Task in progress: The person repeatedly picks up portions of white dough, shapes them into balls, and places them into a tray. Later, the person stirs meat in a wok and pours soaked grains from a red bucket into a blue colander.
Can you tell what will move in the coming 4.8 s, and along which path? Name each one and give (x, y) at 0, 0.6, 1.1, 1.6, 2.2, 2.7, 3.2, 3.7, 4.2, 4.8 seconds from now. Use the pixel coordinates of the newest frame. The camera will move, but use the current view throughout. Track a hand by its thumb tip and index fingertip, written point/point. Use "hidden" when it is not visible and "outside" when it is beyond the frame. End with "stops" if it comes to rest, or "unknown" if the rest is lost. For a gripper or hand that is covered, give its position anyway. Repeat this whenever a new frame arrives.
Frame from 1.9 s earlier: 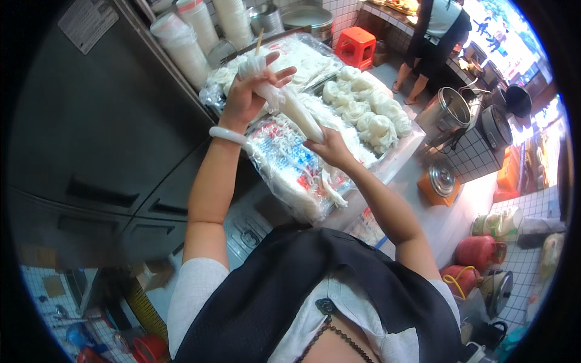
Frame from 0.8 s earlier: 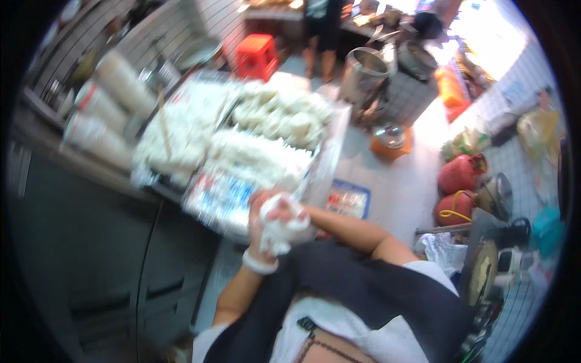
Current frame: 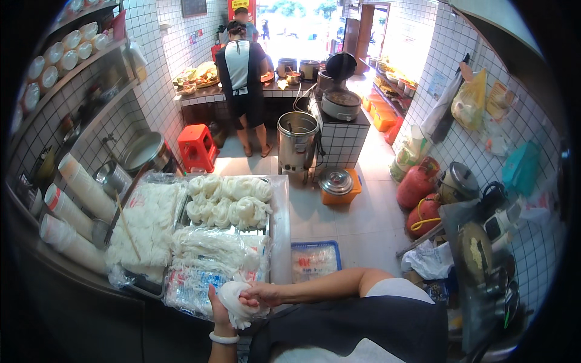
white rice noodle bundle: (235, 301) (225, 261) (231, 199) (233, 198) (227, 203) stops
white rice noodle bundle: hidden hidden hidden hidden (244, 281) (183, 259) (221, 300) (171, 289) (207, 278) (196, 295)
left hand: (208, 286)/(242, 291) (220, 256)/(213, 259) (220, 191)/(224, 199) (243, 202)/(222, 194) (238, 291)/(245, 290) (166, 235)/(173, 235) (209, 288)/(212, 284) (145, 264)/(159, 255) (186, 262)/(189, 260) (186, 285)/(190, 284)
right hand: (242, 296)/(239, 301) (224, 267)/(227, 252) (231, 201)/(239, 195) (241, 209)/(241, 203) (245, 268)/(249, 268) (234, 264)/(232, 261) (226, 263)/(224, 258) (224, 239)/(225, 239) (221, 274)/(221, 267) (209, 241)/(208, 240)

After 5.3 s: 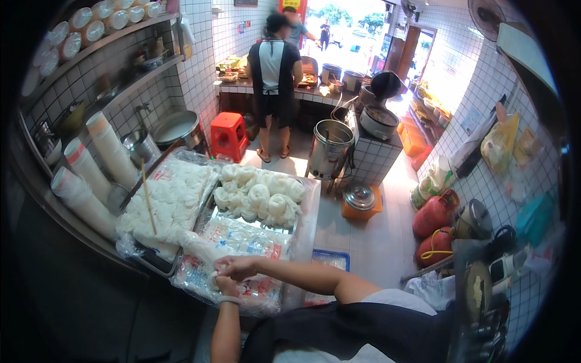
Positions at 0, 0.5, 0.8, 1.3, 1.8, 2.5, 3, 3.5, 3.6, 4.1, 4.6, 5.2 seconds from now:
white rice noodle bundle: (219, 280) (222, 272) (220, 273) (228, 274) (230, 268) (245, 274) (251, 283) (253, 281) (249, 281) (187, 237) (148, 187) (216, 256)
left hand: (225, 266)/(226, 263) (236, 262)/(230, 267) (235, 267)/(230, 266) (235, 268)/(234, 264) (248, 263)/(248, 262) (240, 263)/(246, 259) (242, 268)/(245, 268) (249, 270)/(255, 268) (242, 268)/(248, 266) (176, 205)/(189, 204) (117, 121)/(123, 125) (234, 275)/(237, 273)
right hand: (218, 272)/(220, 271) (254, 232)/(251, 223) (281, 252)/(278, 246) (252, 240)/(248, 246) (261, 248)/(265, 235) (266, 254)/(262, 247) (255, 271)/(253, 268) (257, 271)/(249, 267) (257, 273)/(253, 269) (265, 274)/(254, 266) (256, 269)/(254, 264) (206, 234)/(206, 229)

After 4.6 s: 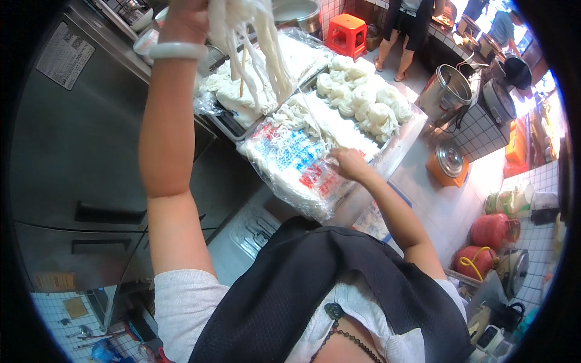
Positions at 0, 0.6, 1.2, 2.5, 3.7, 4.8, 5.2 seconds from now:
white rice noodle bundle: (250, 32) (298, 130) (296, 118) (277, 137) (276, 135) (264, 62) (267, 62)
left hand: outside (308, 156)/(311, 157) (270, 82)/(286, 71) (256, 104)/(266, 105) (274, 105)/(288, 105) (253, 4)/(275, 4) outside
right hand: (330, 165)/(330, 160) (296, 106)/(299, 101) (311, 160)/(312, 154) (316, 163)/(318, 162) (311, 79)/(316, 85) (308, 144)/(309, 129) (312, 137)/(313, 132)

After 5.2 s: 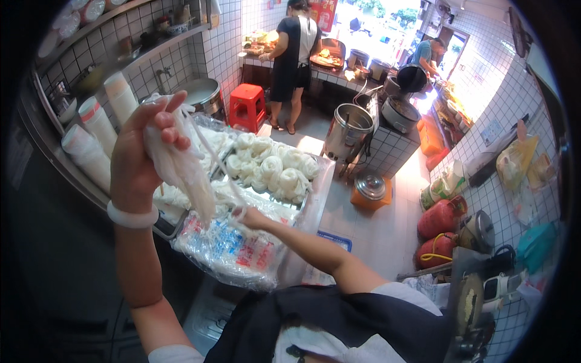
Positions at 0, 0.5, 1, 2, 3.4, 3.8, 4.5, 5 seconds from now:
white rice noodle bundle: (180, 163) (235, 195) (207, 203) (218, 200) (210, 198) (228, 231) (245, 247) (261, 257)
left hand: (157, 102)/(182, 95) (245, 202)/(257, 205) (197, 190)/(202, 175) (208, 180)/(217, 178) (189, 192)/(207, 181) (237, 241)/(233, 243) (227, 246)/(242, 232) (242, 246)/(257, 232)
right hand: (235, 219)/(235, 215) (218, 166)/(215, 160) (238, 233)/(238, 224) (243, 229)/(241, 201) (236, 232)/(235, 221) (237, 234)/(228, 218) (254, 221)/(245, 213) (250, 245)/(232, 235)

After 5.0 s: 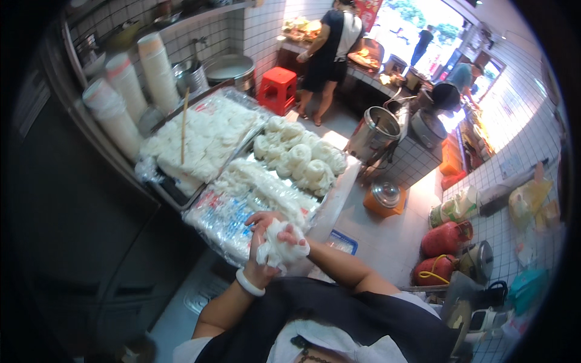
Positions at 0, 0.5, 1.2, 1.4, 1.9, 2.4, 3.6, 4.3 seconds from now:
white rice noodle bundle: (281, 245) (264, 250) (268, 183) (265, 178) (238, 169) (254, 120) hidden hidden
left hand: (267, 231)/(282, 218) (245, 222)/(283, 231) (259, 176)/(252, 177) (268, 176)/(248, 172) (232, 167)/(241, 160) (246, 117)/(259, 113) (250, 167)/(250, 166) (241, 179)/(240, 169)
right hand: (272, 231)/(253, 218) (287, 236)/(265, 244) (268, 187)/(268, 188) (264, 179)/(262, 179) (256, 170)/(258, 164) (287, 162)/(285, 154) (284, 204)/(281, 192) (290, 215)/(286, 197)

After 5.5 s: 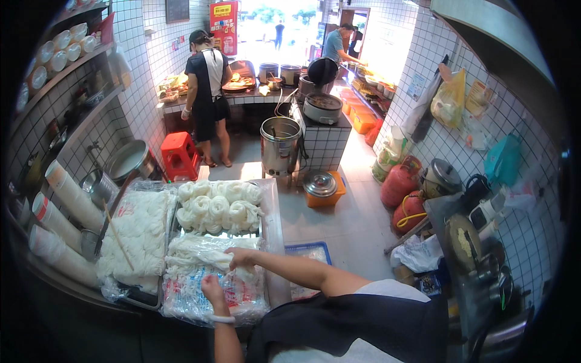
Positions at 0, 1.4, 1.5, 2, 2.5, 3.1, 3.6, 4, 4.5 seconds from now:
white rice noodle bundle: (214, 265) (129, 228) (129, 227) (153, 241) (185, 250) (173, 262) (179, 270) (168, 260) (184, 258)
left hand: (216, 274)/(216, 273) (81, 194)/(91, 193) (74, 185)/(82, 184) (146, 210)/(163, 215) (169, 270)/(167, 262) (172, 275)/(181, 270) (168, 258)/(166, 259) (191, 311)/(195, 308) (214, 287)/(202, 260)
right hand: (232, 271)/(224, 254) (234, 272)/(232, 260) (234, 273)/(233, 262) (163, 240)/(155, 218) (180, 242)/(170, 239) (197, 258)/(193, 253) (216, 283)/(213, 274) (196, 215)/(188, 205) (164, 242)/(153, 237)

